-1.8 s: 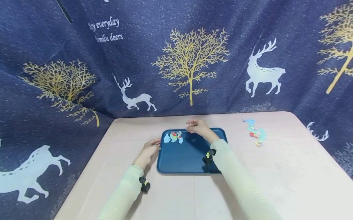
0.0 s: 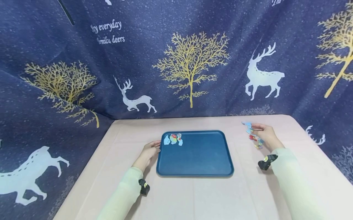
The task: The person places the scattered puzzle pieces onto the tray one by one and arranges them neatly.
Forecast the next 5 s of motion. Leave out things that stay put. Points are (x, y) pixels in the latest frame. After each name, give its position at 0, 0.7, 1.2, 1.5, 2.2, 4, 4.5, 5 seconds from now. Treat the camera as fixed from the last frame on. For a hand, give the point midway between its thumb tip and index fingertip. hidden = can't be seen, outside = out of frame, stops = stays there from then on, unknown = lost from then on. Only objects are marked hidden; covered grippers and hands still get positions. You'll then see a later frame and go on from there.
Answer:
light blue puzzle piece with yellow and red patch: (254, 133) (252, 132) (252, 131) (252, 132) (248, 131) (211, 123) (200, 127) (191, 131)
right hand: (251, 129) (252, 131) (254, 131) (254, 131) (250, 128) (213, 122) (201, 126) (192, 130)

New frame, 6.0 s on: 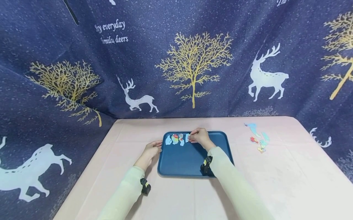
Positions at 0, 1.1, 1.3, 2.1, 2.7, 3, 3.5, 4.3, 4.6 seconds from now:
right hand: (189, 136) (197, 128) (201, 124) (244, 117) (256, 121) (254, 124) stops

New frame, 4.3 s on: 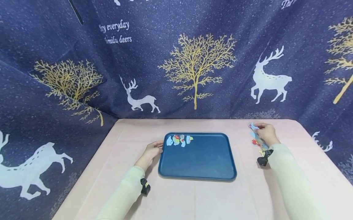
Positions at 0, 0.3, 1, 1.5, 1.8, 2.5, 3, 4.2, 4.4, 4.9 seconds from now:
light blue notched puzzle piece with dark spot: (253, 127) (253, 126) (246, 122) (237, 122) (229, 124) (207, 128) (198, 136) (196, 140) stops
right hand: (256, 128) (256, 126) (249, 121) (241, 120) (232, 121) (210, 127) (200, 135) (198, 140) (199, 140) (200, 135)

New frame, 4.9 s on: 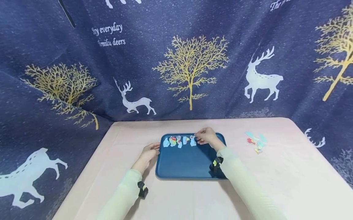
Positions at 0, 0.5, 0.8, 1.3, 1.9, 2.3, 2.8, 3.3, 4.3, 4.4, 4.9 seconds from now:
small narrow light blue puzzle piece: (261, 137) (261, 137) (261, 137) (261, 137) (261, 137) (262, 137) (263, 137) (261, 136) (249, 128) (246, 126) (227, 124)
right hand: (196, 135) (212, 125) (226, 124) (253, 126) (265, 135) (264, 137) (264, 137) (264, 137) (251, 126) (248, 124) (229, 122)

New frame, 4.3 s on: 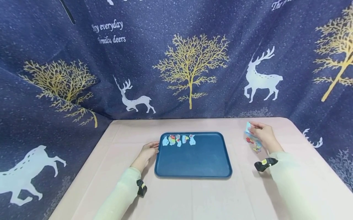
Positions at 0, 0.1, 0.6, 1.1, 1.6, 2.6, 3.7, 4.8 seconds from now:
small narrow light blue puzzle piece: (248, 127) (245, 126) (226, 123) (208, 128) (200, 134) (198, 138) stops
right hand: (250, 125) (247, 124) (228, 122) (210, 127) (201, 133) (200, 138) (215, 125) (253, 134)

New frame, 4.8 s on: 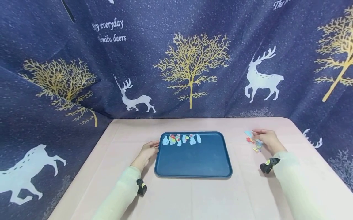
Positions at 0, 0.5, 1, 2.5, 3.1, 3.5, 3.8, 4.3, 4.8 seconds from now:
curved light blue-green puzzle piece: (249, 133) (251, 134) (252, 133) (225, 126) (209, 132) (205, 136) (205, 137) stops
right hand: (253, 134) (253, 136) (256, 134) (227, 124) (211, 130) (206, 134) (206, 136) stops

